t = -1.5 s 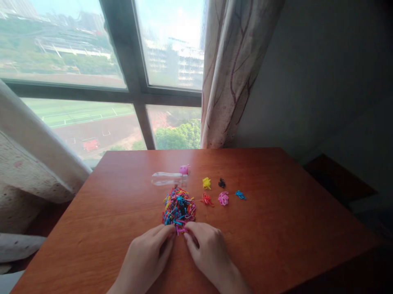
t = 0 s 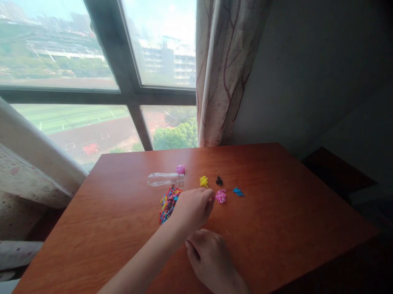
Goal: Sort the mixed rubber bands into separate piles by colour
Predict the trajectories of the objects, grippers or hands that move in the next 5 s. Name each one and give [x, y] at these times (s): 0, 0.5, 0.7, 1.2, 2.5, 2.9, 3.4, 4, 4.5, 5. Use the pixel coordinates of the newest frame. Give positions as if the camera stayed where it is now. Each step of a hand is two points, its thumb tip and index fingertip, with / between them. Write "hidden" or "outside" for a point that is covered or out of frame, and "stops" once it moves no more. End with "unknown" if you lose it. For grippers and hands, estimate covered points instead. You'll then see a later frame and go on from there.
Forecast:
blue rubber band: hidden hidden hidden hidden [178, 222] [176, 224] [180, 223] [240, 192] [240, 192] hidden
left hand: [210, 199]/[211, 203] [217, 197]/[216, 198] [202, 199]/[202, 202] [164, 219]/[166, 217] [163, 232]/[167, 236] [159, 235]/[165, 239] [165, 239]/[169, 234] [166, 238]/[169, 237] [166, 238]/[169, 237] [161, 236]/[167, 233]
right hand: [193, 242]/[189, 248] [195, 254]/[189, 261] [194, 252]/[188, 258] [197, 230]/[191, 234] [184, 228]/[179, 228] [182, 228]/[178, 230] [184, 228]/[182, 231] [243, 194]/[243, 195] [242, 194]/[242, 193] [216, 208]/[212, 207]

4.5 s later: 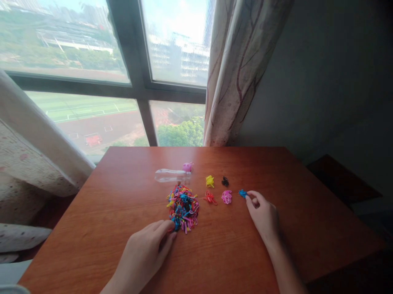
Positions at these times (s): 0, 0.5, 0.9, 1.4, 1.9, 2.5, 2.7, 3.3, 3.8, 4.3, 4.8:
red rubber band: hidden [172, 226] [169, 225] [206, 199] hidden hidden hidden hidden hidden hidden hidden
left hand: [171, 233]/[174, 233] [167, 231]/[172, 229] [164, 229]/[167, 230] [198, 205]/[199, 208] [206, 196]/[205, 197] [207, 195]/[207, 198] [204, 195]/[203, 199] [173, 233]/[177, 236] [178, 237]/[183, 240] stops
right hand: [248, 196]/[248, 195] [222, 208]/[218, 207] [206, 224]/[201, 227] [204, 227]/[199, 229] [204, 226]/[199, 230] [205, 226]/[198, 228] [205, 227]/[198, 229] [202, 228]/[198, 229] [202, 224]/[197, 227] [202, 224]/[198, 229] [207, 223]/[202, 226]

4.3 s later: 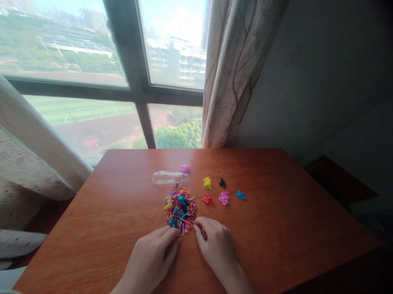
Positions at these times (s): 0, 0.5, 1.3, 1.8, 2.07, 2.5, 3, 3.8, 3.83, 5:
pink rubber band: [193, 223] [196, 220] [224, 199] hidden hidden hidden hidden hidden hidden hidden
black rubber band: hidden hidden hidden hidden hidden hidden hidden [193, 219] [193, 219] [224, 180]
left hand: [175, 239]/[180, 242] [175, 238]/[180, 242] [174, 239]/[179, 242] [174, 236]/[179, 239] [169, 234]/[174, 234] [169, 232]/[172, 227] [173, 237]/[178, 235] [172, 238]/[180, 237] [173, 238]/[180, 237] [174, 241]/[179, 246]
right hand: [200, 226]/[196, 230] [204, 224]/[200, 227] [226, 202]/[224, 203] [199, 227]/[195, 231] [201, 222]/[196, 219] [200, 223]/[196, 226] [199, 222]/[194, 220] [200, 222]/[196, 221] [200, 222]/[195, 222] [228, 180]/[226, 183]

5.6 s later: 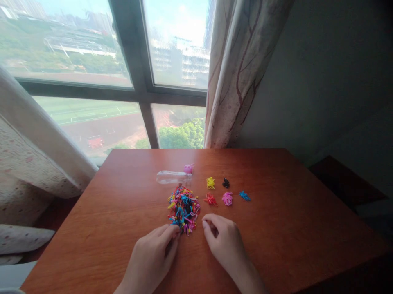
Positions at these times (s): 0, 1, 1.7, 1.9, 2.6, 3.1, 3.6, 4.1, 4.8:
blue rubber band: hidden hidden hidden [187, 230] [244, 198] [246, 195] hidden hidden hidden
left hand: [174, 236]/[179, 236] [177, 235]/[180, 235] [174, 236]/[177, 235] [179, 238]/[184, 238] [179, 241]/[185, 242] [180, 241]/[185, 243] [180, 241]/[182, 245] [183, 233]/[184, 237] [198, 210]/[198, 215]
right hand: [207, 223]/[203, 227] [201, 230]/[198, 236] [199, 231]/[195, 234] [194, 238]/[188, 229] [248, 202]/[245, 203] [250, 195]/[248, 195] [213, 220]/[207, 220] [211, 224]/[204, 225] [210, 224]/[204, 228]

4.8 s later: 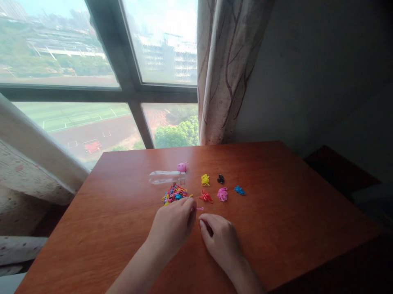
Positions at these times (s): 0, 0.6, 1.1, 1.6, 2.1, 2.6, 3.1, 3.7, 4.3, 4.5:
pink rubber band: [200, 209] [219, 194] hidden hidden hidden hidden hidden hidden hidden hidden
blue rubber band: hidden hidden hidden hidden hidden hidden hidden [177, 230] [217, 201] [239, 192]
left hand: [192, 209]/[193, 213] [215, 196]/[215, 196] [171, 221]/[173, 225] [171, 234]/[177, 236] [165, 230]/[170, 229] [170, 236]/[176, 237] [169, 234]/[173, 237] [168, 234]/[172, 237] [169, 236]/[175, 238] [170, 236]/[176, 237]
right hand: [206, 221]/[199, 226] [208, 224]/[203, 229] [204, 224]/[197, 226] [197, 227]/[192, 228] [197, 226]/[192, 228] [198, 227]/[192, 228] [188, 238]/[186, 242] [185, 233]/[180, 237] [223, 206]/[220, 207] [242, 194]/[241, 196]

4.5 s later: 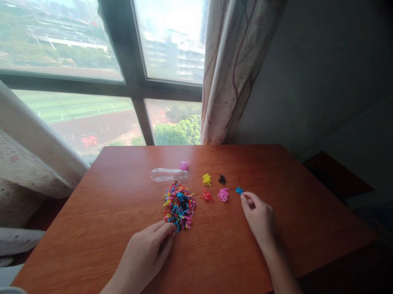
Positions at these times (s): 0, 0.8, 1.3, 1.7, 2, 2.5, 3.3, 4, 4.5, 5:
left hand: [171, 234]/[176, 235] [179, 226]/[184, 226] [178, 222]/[186, 222] [181, 220]/[182, 223] [182, 222]/[186, 224] [183, 216]/[185, 220] [199, 194]/[197, 198] [180, 227]/[184, 232] stops
right hand: [243, 195]/[242, 197] [214, 211]/[209, 212] [205, 219]/[200, 224] [205, 220]/[200, 224] [205, 220]/[200, 224] [205, 221]/[200, 227] [206, 221]/[199, 224] [203, 224]/[198, 224] [194, 226]/[191, 230] [196, 224]/[193, 228]

